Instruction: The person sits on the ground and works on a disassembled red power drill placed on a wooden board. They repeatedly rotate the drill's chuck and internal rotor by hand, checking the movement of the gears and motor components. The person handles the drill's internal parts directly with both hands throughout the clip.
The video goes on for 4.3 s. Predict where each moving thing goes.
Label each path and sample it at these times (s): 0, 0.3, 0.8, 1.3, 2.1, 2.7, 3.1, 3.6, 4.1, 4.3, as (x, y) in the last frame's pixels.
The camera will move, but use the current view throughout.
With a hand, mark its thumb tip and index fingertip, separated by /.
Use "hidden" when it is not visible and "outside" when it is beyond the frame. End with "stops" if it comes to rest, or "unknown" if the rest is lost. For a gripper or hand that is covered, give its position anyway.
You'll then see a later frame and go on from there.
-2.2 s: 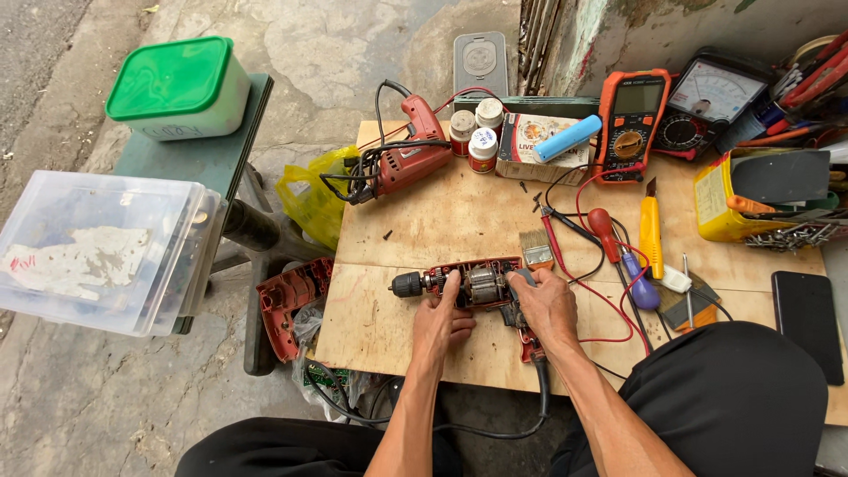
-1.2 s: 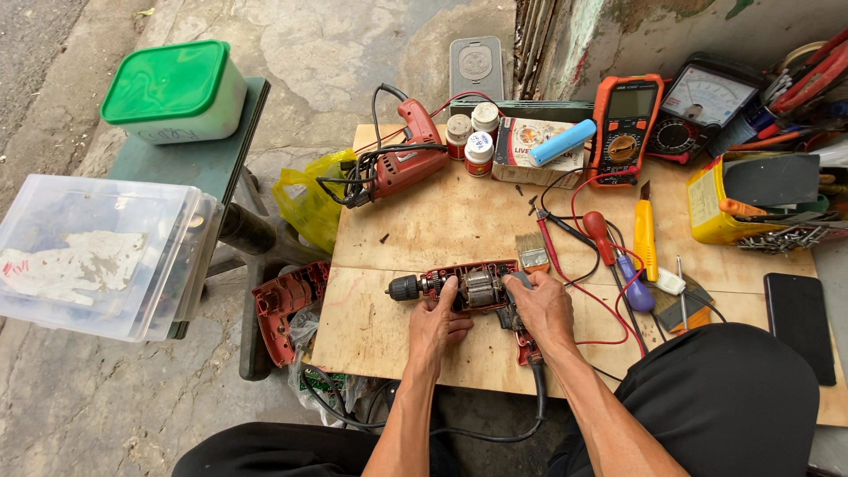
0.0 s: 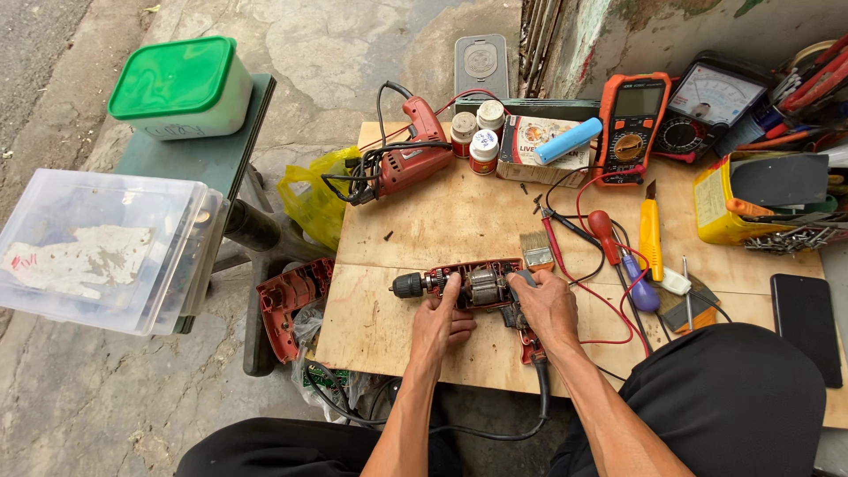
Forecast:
left hand: (457, 274)/(453, 304) (470, 302)/(456, 310) (458, 286)/(451, 307) (456, 277)/(451, 304) (458, 291)/(455, 305) (461, 275)/(454, 304) (459, 277)/(451, 304) (460, 273)/(455, 303) (460, 274)/(455, 303) (466, 289)/(453, 305)

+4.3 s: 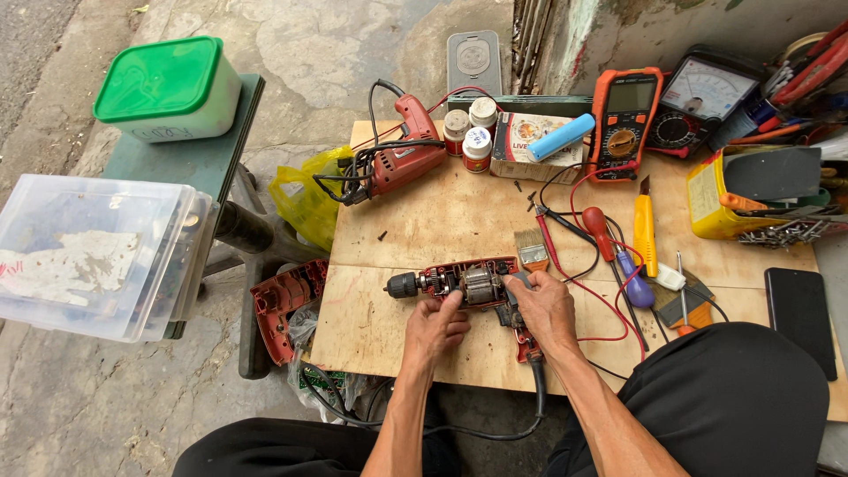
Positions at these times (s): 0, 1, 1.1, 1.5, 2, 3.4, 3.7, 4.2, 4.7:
left hand: (459, 289)/(446, 306) (450, 270)/(446, 303) (454, 278)/(446, 304) (455, 278)/(449, 304) (465, 299)/(446, 306) (450, 279)/(448, 306) (464, 300)/(450, 308) (467, 293)/(449, 306) (446, 277)/(445, 304)

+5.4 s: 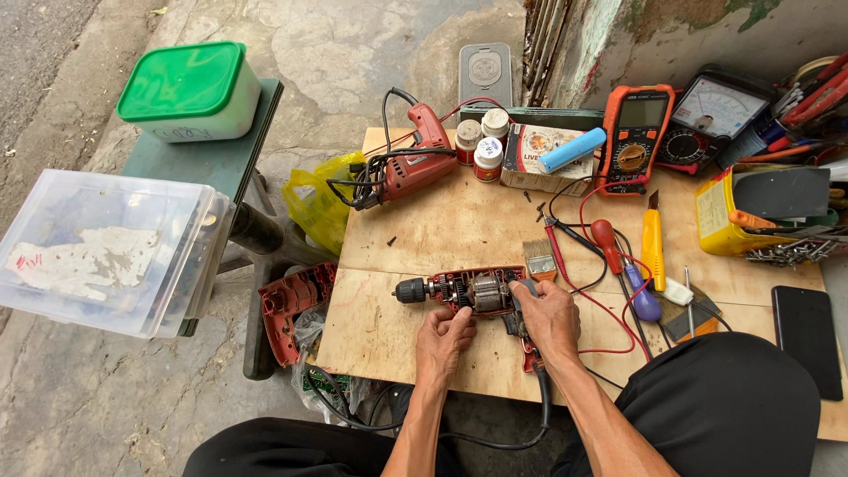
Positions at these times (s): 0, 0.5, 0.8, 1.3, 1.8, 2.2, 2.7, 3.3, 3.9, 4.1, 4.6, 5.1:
left hand: (471, 308)/(458, 318) (475, 295)/(455, 313) (465, 291)/(455, 311) (473, 302)/(455, 313) (471, 304)/(454, 314) (473, 307)/(458, 315) (475, 302)/(455, 311) (463, 281)/(455, 311) (477, 302)/(456, 312) (460, 277)/(455, 310) (463, 280)/(454, 310) (463, 287)/(454, 310)

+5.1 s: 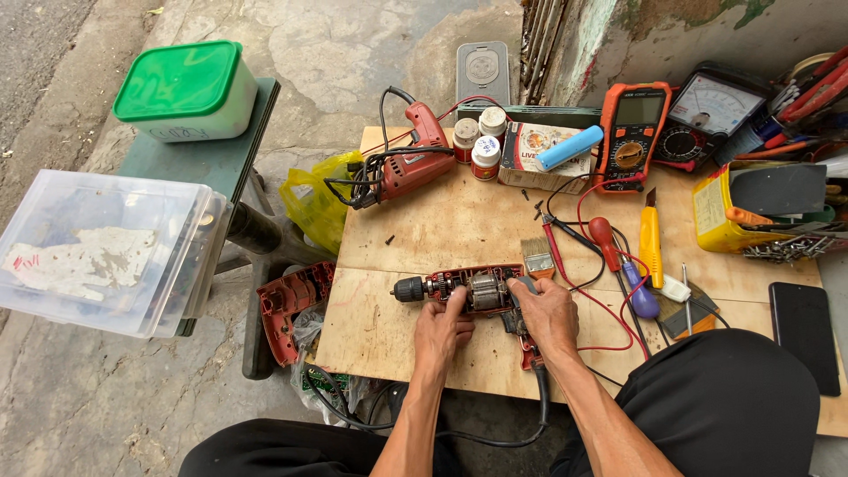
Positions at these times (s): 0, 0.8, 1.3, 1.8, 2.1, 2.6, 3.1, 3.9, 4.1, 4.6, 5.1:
small gray piece of sandpaper: (526, 284) (527, 281) (537, 271) (526, 286) (526, 284) (526, 283) (523, 285) (524, 285) (526, 285) (548, 277) (526, 284)
left hand: (462, 287)/(453, 310) (461, 279)/(454, 308) (467, 299)/(456, 310) (458, 288)/(456, 309) (461, 277)/(457, 308) (464, 274)/(455, 306) (465, 280)/(455, 309) (464, 279)/(454, 309) (474, 304)/(456, 314) (471, 306)/(456, 311) (442, 312)/(437, 319)
right hand: (512, 282)/(521, 299) (512, 282)/(522, 298) (533, 272)/(536, 289) (516, 280)/(522, 296) (514, 286)/(521, 303) (514, 284)/(520, 300) (513, 287)/(518, 302) (514, 284)/(518, 300) (515, 284)/(521, 301) (546, 276)/(552, 292) (520, 282)/(525, 296)

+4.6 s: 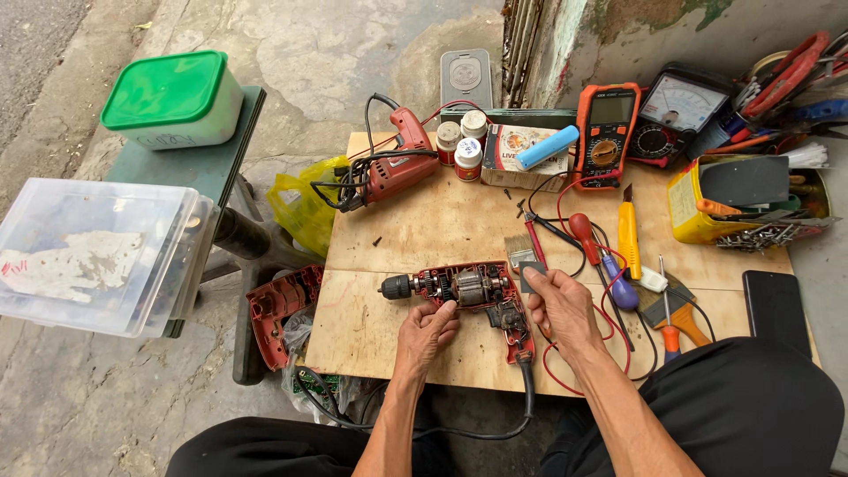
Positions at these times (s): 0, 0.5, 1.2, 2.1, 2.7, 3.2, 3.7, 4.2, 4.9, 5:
small gray piece of sandpaper: (529, 272) (509, 280) stops
left hand: (455, 303)/(442, 310) (428, 311)/(424, 318) (396, 301)/(390, 275) (399, 301)/(400, 273) (398, 306)/(395, 277) (407, 300)/(408, 276) (407, 303)/(406, 278) stops
right hand: (526, 271)/(533, 286) (502, 278)/(508, 292) (495, 283)/(504, 299) stops

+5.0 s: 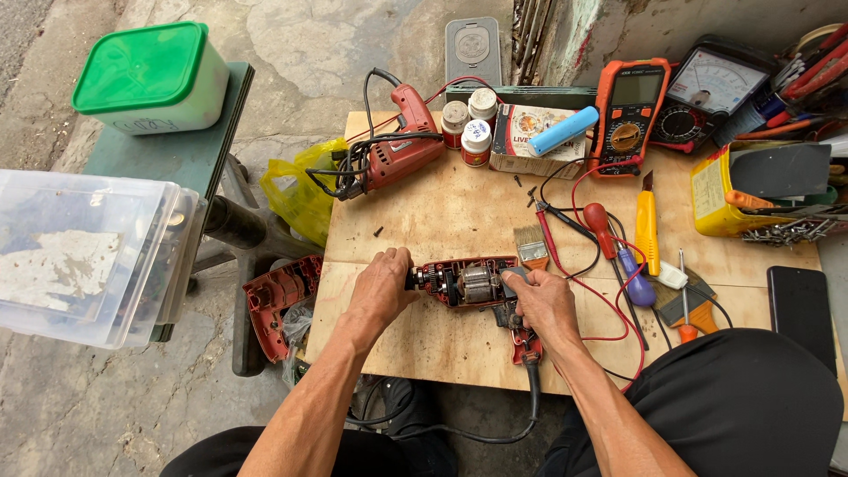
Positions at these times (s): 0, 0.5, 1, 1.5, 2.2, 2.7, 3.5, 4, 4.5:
left hand: (414, 302)/(406, 272) (415, 293)/(411, 274) (415, 292)/(413, 273) (414, 298)/(412, 275) (412, 301)/(408, 274) (420, 283)/(415, 269) (418, 294)/(412, 275) stops

